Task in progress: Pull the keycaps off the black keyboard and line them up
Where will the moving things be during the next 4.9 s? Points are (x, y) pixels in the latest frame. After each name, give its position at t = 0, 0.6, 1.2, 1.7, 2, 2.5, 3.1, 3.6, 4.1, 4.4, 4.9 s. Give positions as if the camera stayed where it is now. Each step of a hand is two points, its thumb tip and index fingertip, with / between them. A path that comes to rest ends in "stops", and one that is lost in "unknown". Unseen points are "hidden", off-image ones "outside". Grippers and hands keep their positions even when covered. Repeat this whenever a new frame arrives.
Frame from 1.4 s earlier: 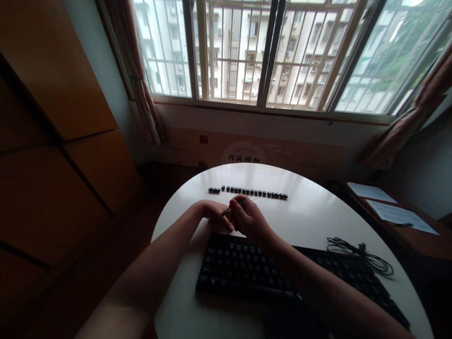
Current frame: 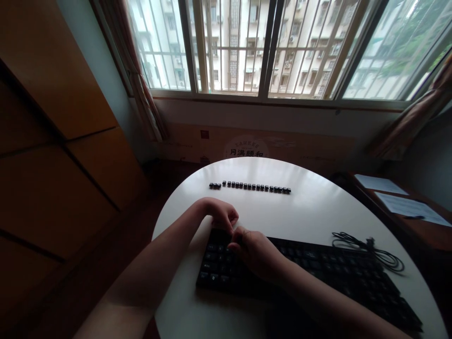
wire keycap puller: (240, 236) (259, 220) (290, 232) (287, 230) (289, 233) (300, 226) (302, 225) (302, 225) (300, 228) stops
black keycap: hidden (244, 226) (273, 218) (268, 218) (268, 221) (222, 179) (222, 186) stops
left hand: (232, 237)/(229, 228) (243, 215)/(243, 221) (272, 226)/(274, 224) (269, 226)/(279, 219) (267, 228)/(281, 212) (225, 180)/(226, 177) (222, 189)/(224, 185) stops
right hand: (231, 245)/(234, 247) (247, 221)/(250, 226) (276, 232)/(281, 236) (274, 229)/(280, 233) (277, 231)/(283, 237) (288, 225)/(292, 229) (290, 226)/(294, 230) (292, 225)/(296, 230) (289, 229)/(293, 234) stops

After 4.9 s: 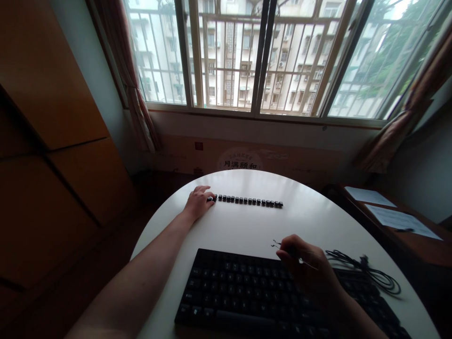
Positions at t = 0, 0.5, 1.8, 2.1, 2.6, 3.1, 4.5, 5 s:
wire keycap puller: (290, 251) (292, 250) (241, 266) (259, 247) (292, 244) (287, 246) (293, 242) (292, 245)
black keycap: hidden hidden hidden hidden (269, 244) (263, 230) (220, 191) (223, 206)
left hand: (212, 202)/(215, 198) (224, 195)/(220, 201) (254, 243)/(243, 249) (253, 241)/(243, 247) (249, 224)/(248, 227) (263, 231)/(270, 227) (221, 195)/(222, 191) (222, 210)/(225, 207)
right hand: (278, 254)/(283, 259) (280, 248)/(280, 256) (228, 272)/(233, 273) (244, 248)/(245, 254) (277, 242)/(276, 247) (280, 249)/(274, 250) (286, 242)/(283, 243) (283, 244)/(282, 246)

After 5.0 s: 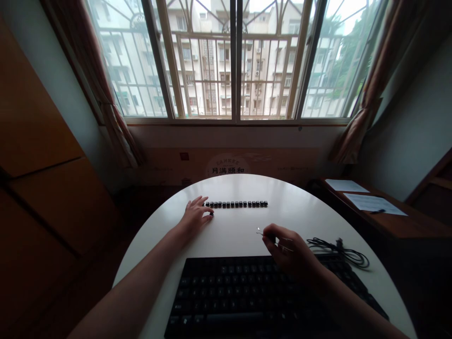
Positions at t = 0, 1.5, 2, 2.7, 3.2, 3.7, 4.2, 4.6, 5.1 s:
wire keycap puller: (272, 239) (270, 240) (270, 241) (260, 252) (248, 252) (244, 254) (245, 261) (267, 237) (265, 245)
black keycap: hidden hidden hidden hidden hidden hidden hidden (248, 246) (246, 237)
left hand: (210, 217)/(213, 214) (205, 211)/(207, 206) (204, 211)/(207, 206) (241, 236)/(230, 245) (244, 247)/(238, 250) (244, 247)/(238, 250) (245, 244)/(237, 249) (247, 233)/(238, 240) (250, 244)/(252, 241)
right hand: (265, 240)/(264, 242) (263, 243)/(262, 246) (263, 244)/(262, 246) (255, 256)/(252, 254) (239, 257)/(238, 258) (234, 259)/(234, 263) (233, 267)/(235, 267) (257, 238)/(258, 243) (259, 247)/(257, 251)

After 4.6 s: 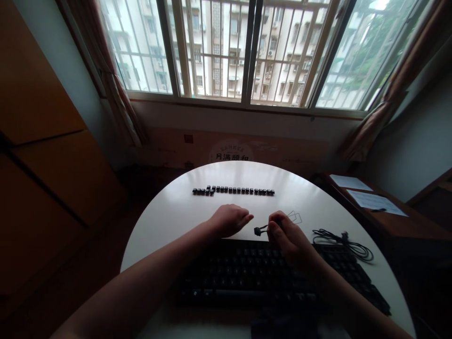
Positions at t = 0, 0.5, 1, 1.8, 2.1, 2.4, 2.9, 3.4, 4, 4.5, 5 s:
wire keycap puller: (278, 223) (275, 231) (272, 233) (281, 228) (280, 226) (279, 227) (283, 226) (282, 228) (282, 227) (281, 226) (276, 228)
black keycap: (257, 231) (256, 222) (253, 221) (213, 168) (217, 180) (216, 188) stops
left hand: (254, 218)/(244, 224) (258, 229)/(260, 226) (252, 227)/(254, 225) (216, 173)/(214, 170) (217, 181)/(216, 179) (215, 192)/(218, 189) (214, 194)/(217, 190) (213, 193)/(216, 190) (213, 194)/(216, 189) (214, 191)/(216, 186) (247, 179)/(238, 187)
right hand: (268, 224)/(267, 228) (269, 233)/(266, 236) (266, 235)/(263, 238) (272, 227)/(271, 227) (272, 227)/(271, 228) (271, 228)/(271, 229) (274, 226)/(276, 229) (272, 226)/(274, 228) (272, 226)/(274, 229) (272, 226)/(274, 229) (270, 231)/(266, 233)

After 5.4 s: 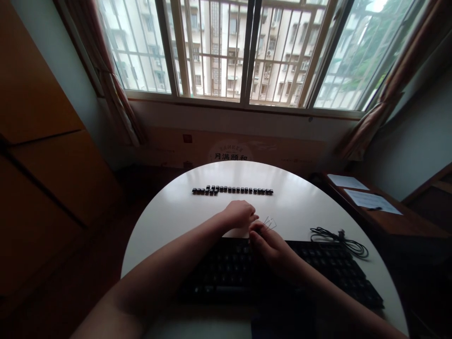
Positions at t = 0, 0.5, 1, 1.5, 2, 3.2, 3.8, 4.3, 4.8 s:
wire keycap puller: (260, 230) (257, 231) (259, 241) (278, 221) (289, 217) (287, 218) (285, 220) stops
black keycap: hidden hidden hidden (257, 228) (268, 215) (218, 172) (221, 190) stops
left hand: (259, 218)/(249, 221) (258, 221)/(248, 223) (258, 220)/(249, 222) (263, 216)/(252, 222) (273, 223)/(274, 220) (224, 171)/(222, 175) (222, 195)/(224, 194) stops
right hand: (250, 234)/(249, 238) (249, 235)/(250, 240) (249, 245)/(248, 246) (272, 220)/(270, 223) (280, 217)/(279, 220) (278, 219)/(278, 222) (277, 220)/(277, 224) stops

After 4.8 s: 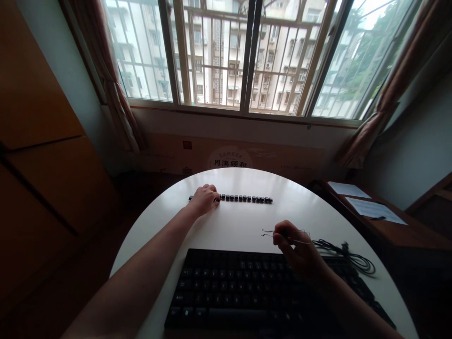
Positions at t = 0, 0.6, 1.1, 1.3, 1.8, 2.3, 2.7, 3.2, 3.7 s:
wire keycap puller: (284, 234) (283, 234) (283, 234) (283, 235) (280, 236) (264, 243) (261, 246) (262, 254) (287, 226)
left hand: (218, 203)/(220, 201) (217, 201)/(219, 199) (217, 201)/(219, 198) (217, 201)/(219, 199) (208, 156)/(212, 168) (268, 227)/(258, 235) (267, 235)/(256, 240) (267, 234)/(256, 240) (270, 221)/(270, 228)
right hand: (274, 236)/(275, 240) (275, 236)/(275, 240) (274, 237)/(275, 241) (274, 237)/(274, 241) (272, 238)/(271, 240) (254, 245)/(255, 251) (252, 250)/(253, 256) (253, 257)/(254, 258) (279, 225)/(277, 228)

